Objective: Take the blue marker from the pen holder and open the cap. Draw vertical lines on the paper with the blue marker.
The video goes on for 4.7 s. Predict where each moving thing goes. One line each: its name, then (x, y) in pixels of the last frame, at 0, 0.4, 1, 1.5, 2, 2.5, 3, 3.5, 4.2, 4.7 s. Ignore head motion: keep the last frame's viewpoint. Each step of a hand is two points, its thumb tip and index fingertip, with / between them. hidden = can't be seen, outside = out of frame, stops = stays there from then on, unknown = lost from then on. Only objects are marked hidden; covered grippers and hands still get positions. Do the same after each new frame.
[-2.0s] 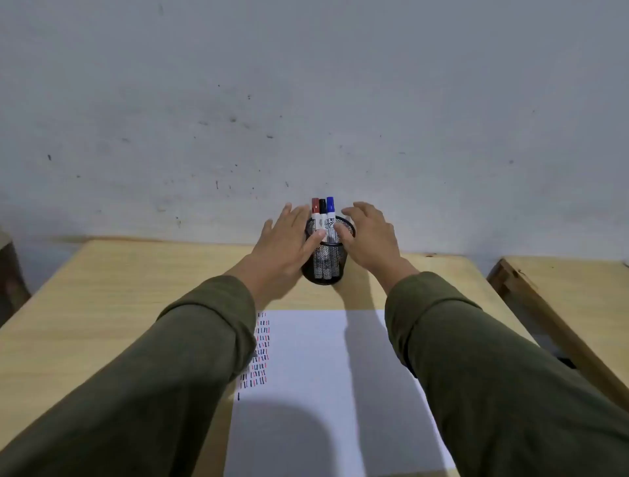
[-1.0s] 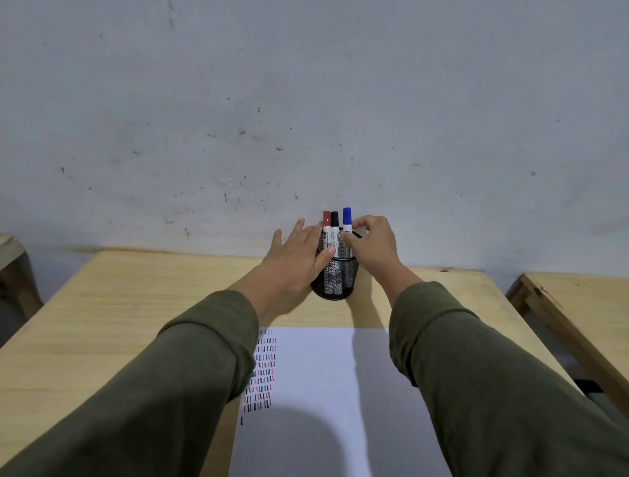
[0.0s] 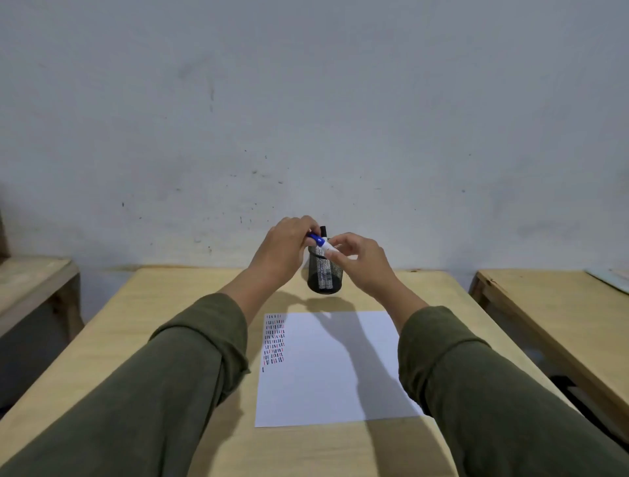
blue marker: (336, 253) (336, 247) (353, 245) (348, 251) (344, 261) (325, 274) (319, 287) (312, 333) (304, 349) (304, 350)
blue marker cap: (316, 238) (295, 246) (312, 251) (305, 258) (287, 264) (242, 303) (243, 312) stops
left hand: (309, 236)/(314, 232) (292, 246)/(295, 242) (311, 252)/(316, 248) (297, 248)/(307, 256) (283, 260)/(289, 259) (240, 307)/(237, 276) (252, 315)/(229, 287) (266, 383)/(254, 346) (267, 385)/(261, 350) (267, 386)/(261, 350)
right hand: (326, 250)/(326, 248) (349, 245)/(357, 238) (336, 240)/(336, 242) (332, 250)/(330, 250) (327, 257)/(325, 257) (310, 272)/(308, 273) (303, 278)/(304, 287) (286, 335)/(286, 340) (282, 353)/(280, 357) (280, 353)/(279, 360)

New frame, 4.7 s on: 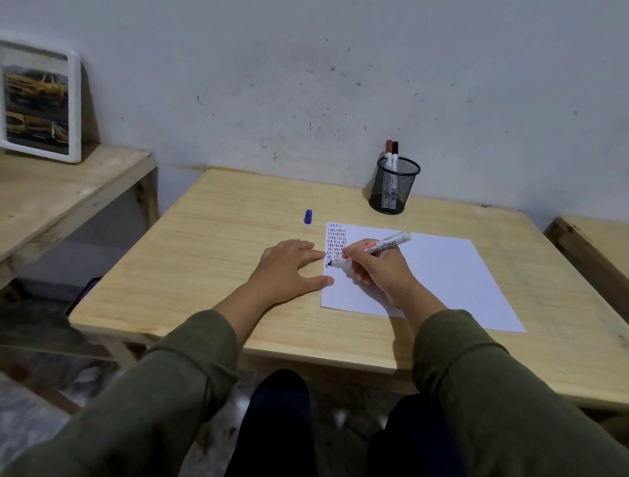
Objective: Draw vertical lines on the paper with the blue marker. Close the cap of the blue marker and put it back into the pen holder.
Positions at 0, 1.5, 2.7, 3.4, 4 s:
blue marker: (371, 250) (388, 192) (416, 173) (396, 159) (425, 123)
blue marker cap: (309, 216) (325, 192) (366, 175) (384, 124) (431, 97)
left hand: (331, 278)/(325, 249) (315, 190)/(323, 186) (356, 174)/(367, 170) (380, 129)/(386, 107) (391, 158)/(379, 145)
right hand: (348, 251)/(346, 257) (361, 195)/(360, 180) (385, 170)/(392, 176) (391, 166)/(393, 135) (418, 135)/(435, 81)

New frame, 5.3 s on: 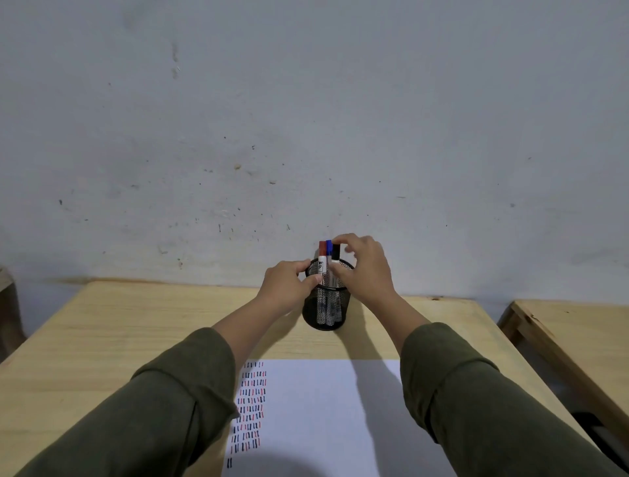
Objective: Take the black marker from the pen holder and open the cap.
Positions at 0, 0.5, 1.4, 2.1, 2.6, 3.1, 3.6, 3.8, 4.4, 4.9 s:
black marker: (336, 280) (343, 233) (282, 355) (302, 403) (312, 381) (312, 377) (305, 401) (301, 407) (308, 411) (316, 411)
black marker cap: (336, 251) (348, 198) (239, 328) (248, 370) (264, 367) (263, 368) (254, 392) (248, 399) (245, 383) (201, 371)
left hand: (320, 274)/(312, 258) (313, 218)/(312, 211) (231, 327)/(236, 321) (240, 368)/(258, 359) (256, 361)/(268, 358) (250, 363)/(266, 367) (249, 370)/(263, 393) (248, 374)/(259, 402) (247, 368)/(260, 368) (210, 371)/(215, 365)
right hand: (331, 262)/(330, 243) (339, 215)/(366, 184) (290, 320)/(309, 286) (282, 364)/(286, 350) (294, 348)/(341, 288) (286, 345)/(320, 304) (277, 364)/(277, 370) (274, 372)/(276, 378) (284, 358)/(278, 365) (294, 365)/(289, 368)

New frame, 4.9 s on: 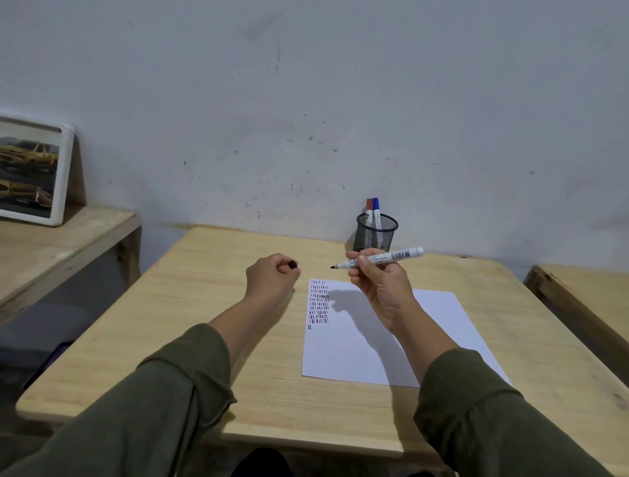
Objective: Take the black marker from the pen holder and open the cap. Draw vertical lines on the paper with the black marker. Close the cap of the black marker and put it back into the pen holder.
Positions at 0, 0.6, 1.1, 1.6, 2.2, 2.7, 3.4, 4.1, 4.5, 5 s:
black marker: (379, 259) (366, 277) (360, 310) (356, 315) (351, 316) (354, 316) (375, 277) (391, 236) (394, 227) (404, 222)
black marker cap: (292, 264) (293, 282) (290, 287) (290, 287) (290, 287) (290, 287) (293, 280) (336, 227) (348, 224) (357, 222)
left hand: (297, 266)/(299, 264) (296, 282)/(284, 271) (316, 347)/(308, 314) (316, 349)/(308, 315) (315, 350)/(308, 316) (316, 349)/(308, 315) (295, 285)/(300, 275) (326, 231)/(339, 224) (340, 228)/(352, 223) (355, 230)/(364, 221)
right hand: (357, 258)/(355, 255) (344, 276)/(344, 276) (334, 301)/(337, 312) (335, 314)/(335, 322) (330, 311)/(330, 322) (331, 314)/(330, 323) (352, 277)/(348, 269) (366, 236)/(363, 229) (372, 227)/(369, 223) (377, 218)/(382, 222)

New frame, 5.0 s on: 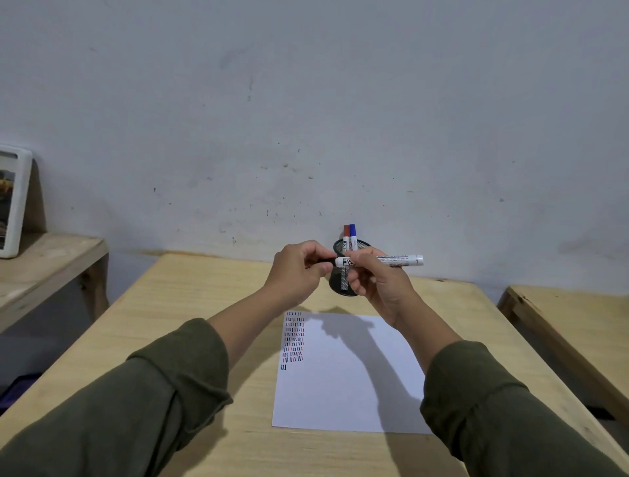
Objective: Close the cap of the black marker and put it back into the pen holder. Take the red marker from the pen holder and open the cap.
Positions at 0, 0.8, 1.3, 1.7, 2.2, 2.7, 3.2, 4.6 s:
black marker: (375, 262) (355, 256) (370, 222) (361, 228) (351, 246) (348, 255) stops
black marker cap: (328, 262) (333, 223) (376, 193) (363, 202) (351, 224) (346, 231) stops
red marker: (346, 253) (346, 253) (346, 253) (346, 253) (346, 253) (344, 256) (347, 234) (354, 293)
red marker cap: (346, 230) (346, 230) (346, 230) (346, 230) (346, 230) (346, 230) (359, 211) (315, 293)
left hand: (328, 266)/(337, 258) (330, 225)/(341, 213) (347, 245)/(336, 228) (342, 246)/(329, 235) (343, 249)/(335, 238) (342, 250)/(338, 240) (340, 237)/(335, 230) (307, 292)/(316, 289)
right hand: (349, 255)/(354, 260) (356, 249)/(345, 241) (365, 233)/(378, 179) (359, 233)/(364, 191) (346, 252)/(348, 218) (349, 244)/(343, 222) (354, 222)/(364, 198) (330, 290)/(334, 291)

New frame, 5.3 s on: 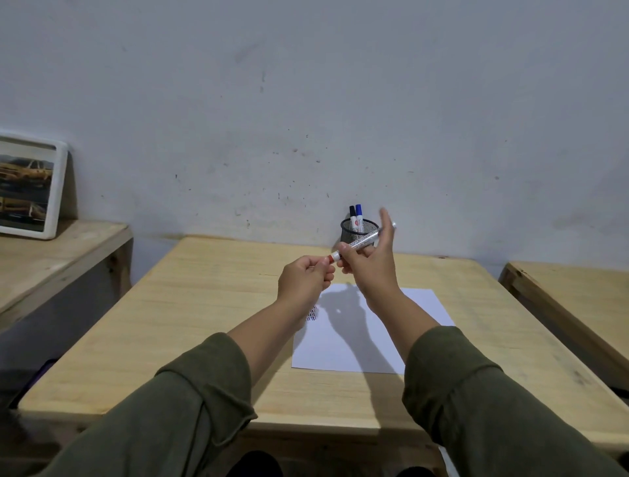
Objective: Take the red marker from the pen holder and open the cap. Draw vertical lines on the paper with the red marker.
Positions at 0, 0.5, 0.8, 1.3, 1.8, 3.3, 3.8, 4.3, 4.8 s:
red marker: (361, 243) (352, 240) (345, 253) (346, 258) (351, 285) (338, 306) (340, 305) (352, 292) (368, 258)
red marker cap: (329, 259) (311, 248) (305, 252) (296, 262) (266, 298) (272, 307) (272, 307) (271, 302) (300, 256)
left hand: (326, 257)/(333, 262) (306, 242)/(317, 248) (301, 242)/(311, 252) (291, 249)/(299, 264) (273, 296)/(270, 300) (299, 338)/(272, 302) (299, 338)/(272, 303) (271, 301)/(277, 290) (290, 253)/(297, 247)
right hand: (340, 247)/(373, 209) (334, 238)/(327, 239) (330, 239)/(325, 251) (324, 256)/(319, 258) (329, 283)/(322, 278) (320, 311)/(315, 319) (320, 313)/(316, 321) (327, 288)/(323, 292) (344, 258)/(342, 253)

